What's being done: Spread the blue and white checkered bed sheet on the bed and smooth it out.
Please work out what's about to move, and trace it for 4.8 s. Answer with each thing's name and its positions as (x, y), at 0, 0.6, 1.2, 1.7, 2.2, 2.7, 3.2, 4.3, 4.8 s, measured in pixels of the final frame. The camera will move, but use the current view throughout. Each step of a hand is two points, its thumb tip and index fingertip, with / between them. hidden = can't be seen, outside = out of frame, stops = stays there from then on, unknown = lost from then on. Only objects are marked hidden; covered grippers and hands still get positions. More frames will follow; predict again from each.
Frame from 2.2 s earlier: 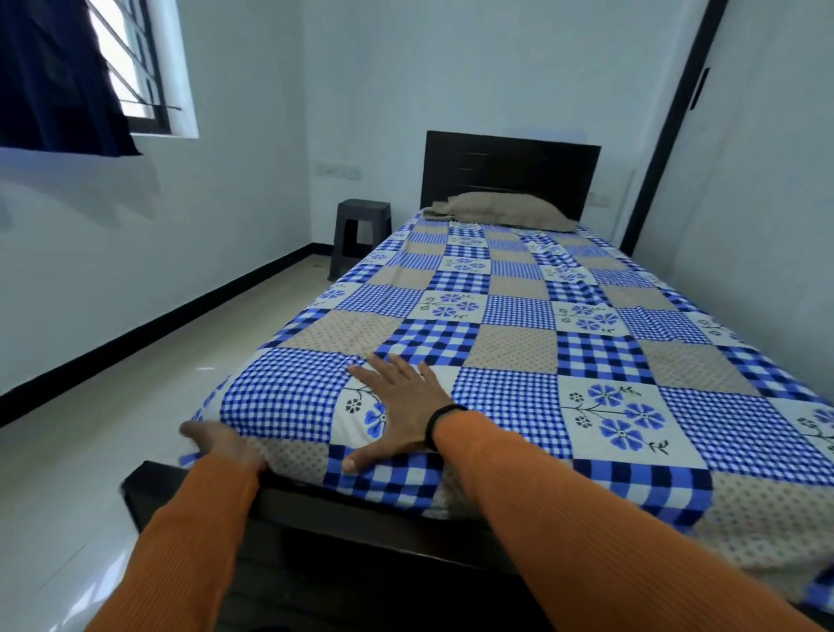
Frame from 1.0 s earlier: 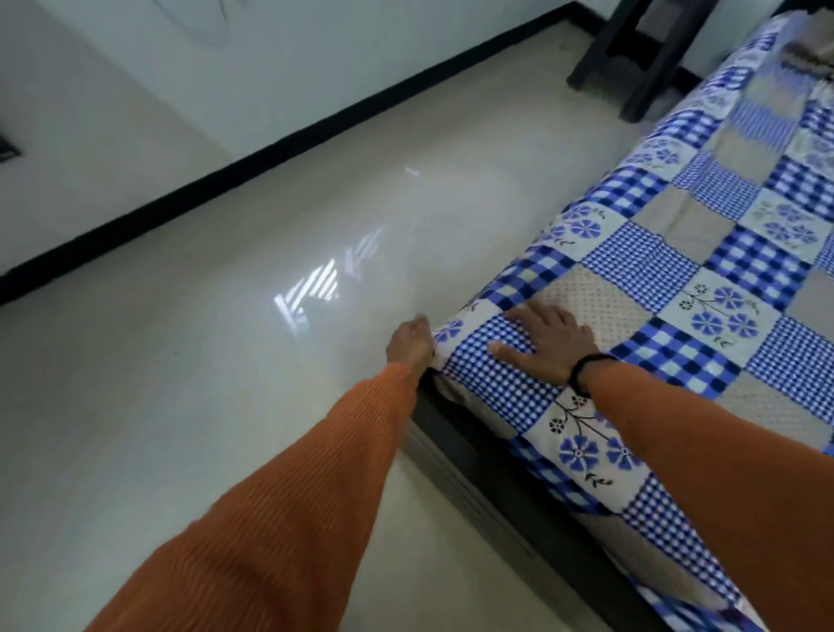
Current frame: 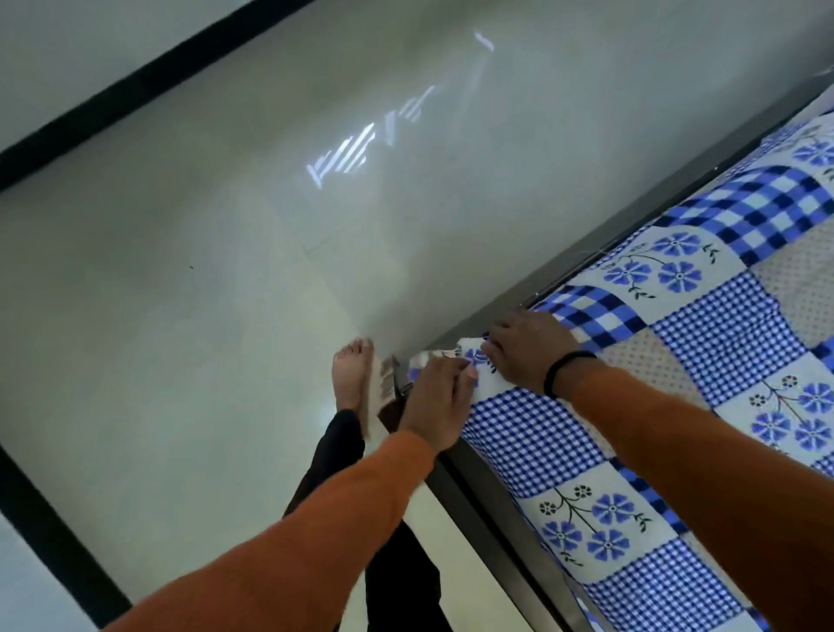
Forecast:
blue and white checkered bed sheet: (704, 365) (726, 350) (729, 380) (807, 368) outside outside outside (797, 315) (775, 311)
left hand: (469, 366)/(473, 383) (463, 373)/(465, 381) (521, 364)/(490, 342) (510, 309)/(481, 332) (661, 193)/(629, 203) (797, 188)/(747, 181) (758, 168)/(737, 171) (730, 199)/(721, 217) (725, 189)/(690, 208)
right hand: (484, 341)/(499, 345) (467, 357)/(482, 361) (522, 322)/(543, 310) (559, 327)/(587, 316) (610, 311)/(621, 309) (722, 229)/(722, 260) (703, 226)/(686, 226) (663, 263)/(684, 267) (643, 229)/(661, 215)

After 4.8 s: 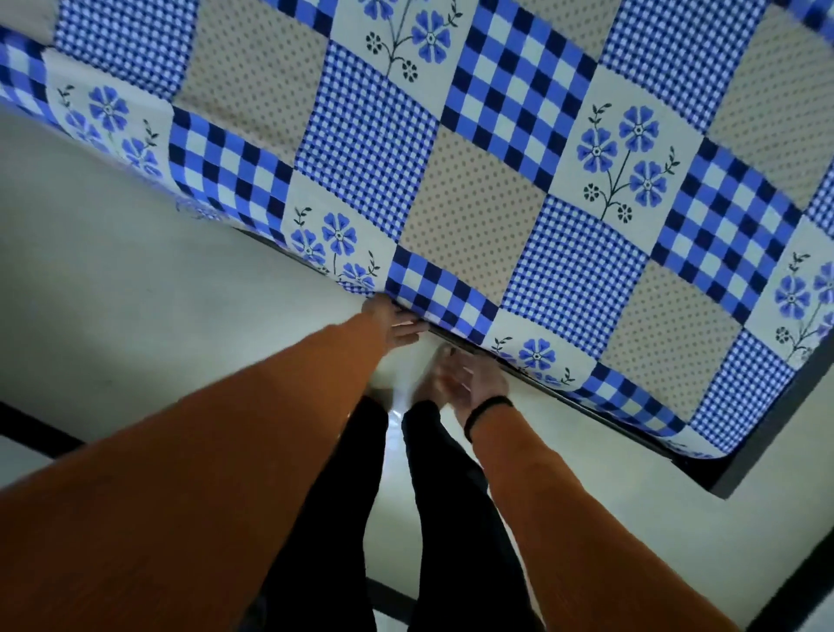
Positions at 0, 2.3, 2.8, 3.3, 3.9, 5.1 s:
blue and white checkered bed sheet: (482, 182) (175, 42) (98, 18) (73, 4) outside outside
left hand: (391, 297)/(415, 308) (146, 193)/(198, 194) (118, 176)/(199, 182) (42, 128)/(81, 136) outside/(98, 126) unknown
right hand: (470, 357)/(456, 356) (125, 182)/(132, 169) outside outside outside outside

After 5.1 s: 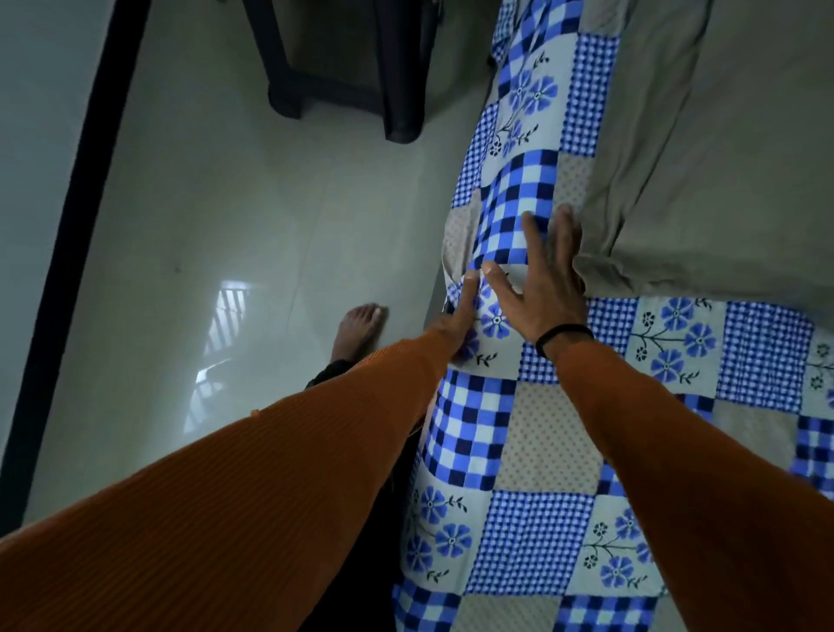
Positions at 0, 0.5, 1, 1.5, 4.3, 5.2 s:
blue and white checkered bed sheet: (586, 417) (576, 393) (563, 347) (563, 328) hidden (567, 173)
right hand: (489, 265)/(534, 214) (485, 248)/(514, 201) (463, 264)/(467, 237) (457, 253)/(472, 240) unknown

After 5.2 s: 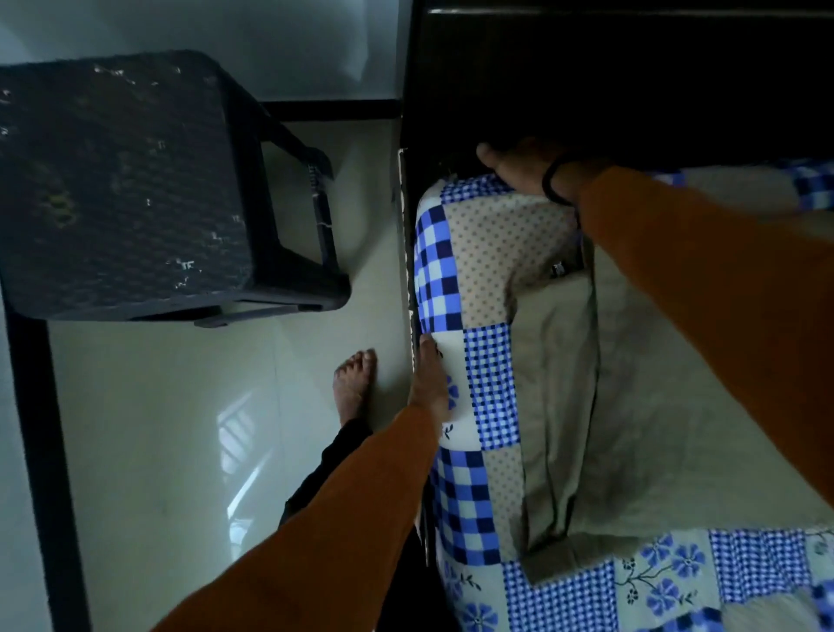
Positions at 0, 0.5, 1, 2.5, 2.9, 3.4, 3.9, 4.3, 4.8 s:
blue and white checkered bed sheet: (502, 456) (554, 580) (645, 596) (659, 610) stops
left hand: (424, 331)/(433, 356) (415, 318)/(401, 322) (519, 189)/(494, 186) unknown
right hand: (478, 151)/(501, 161) (524, 199)/(541, 158) (736, 291)/(784, 258) outside unknown

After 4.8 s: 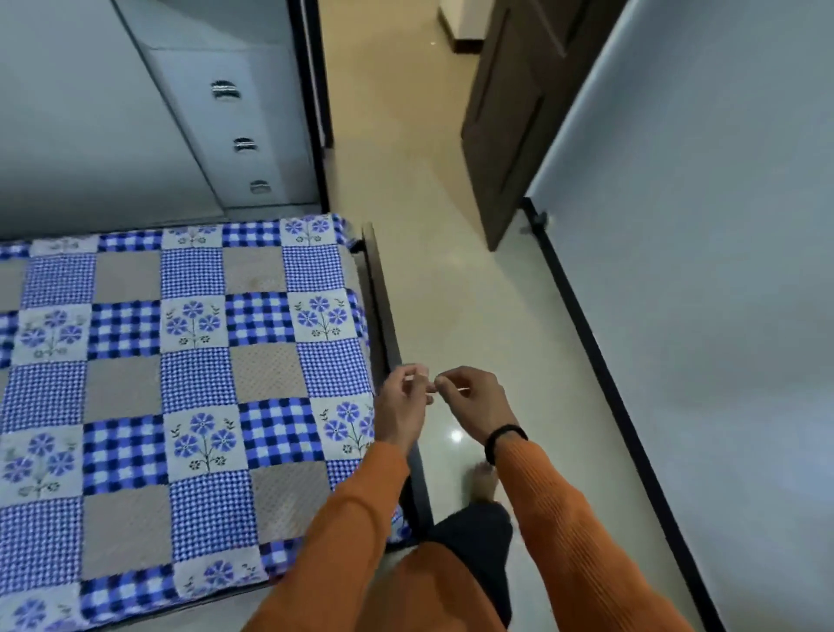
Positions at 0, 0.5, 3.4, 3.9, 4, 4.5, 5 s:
blue and white checkered bed sheet: (163, 404) (163, 404) hidden hidden (220, 390) (235, 406) (196, 406)
left hand: (422, 368)/(426, 372) (409, 208)/(413, 210) unknown
right hand: (442, 383)/(437, 388) (424, 205)/(424, 210) unknown

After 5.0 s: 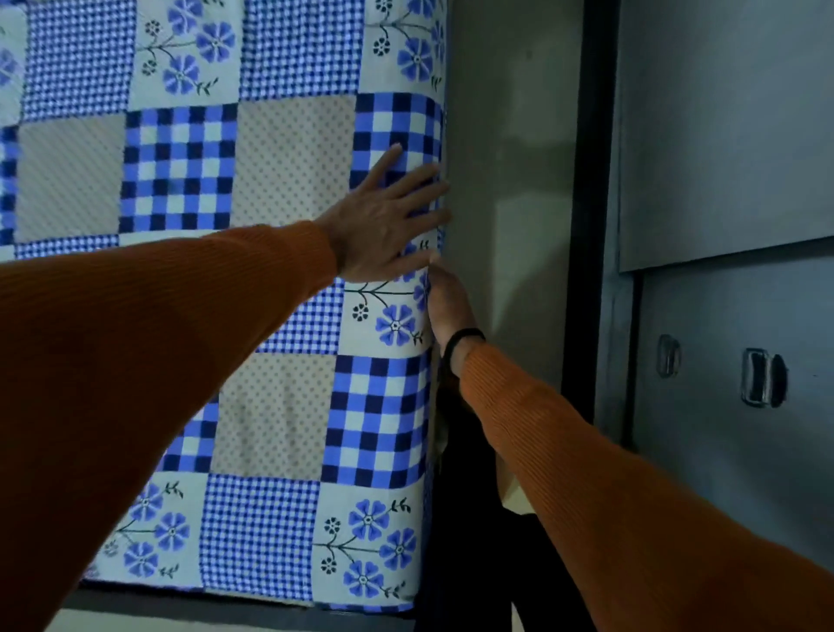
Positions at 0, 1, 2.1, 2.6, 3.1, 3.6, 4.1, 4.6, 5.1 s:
blue and white checkered bed sheet: (222, 248) (205, 107) (226, 40) (220, 13) outside outside outside outside outside
left hand: (439, 253)/(445, 209) (440, 57)/(438, 3) (420, 17)/outside (424, 34)/outside outside outside outside outside outside
right hand: (427, 253)/(410, 264) (457, 150)/(446, 159) (442, 55)/(411, 97) (444, 98)/(428, 133) outside outside outside outside outside

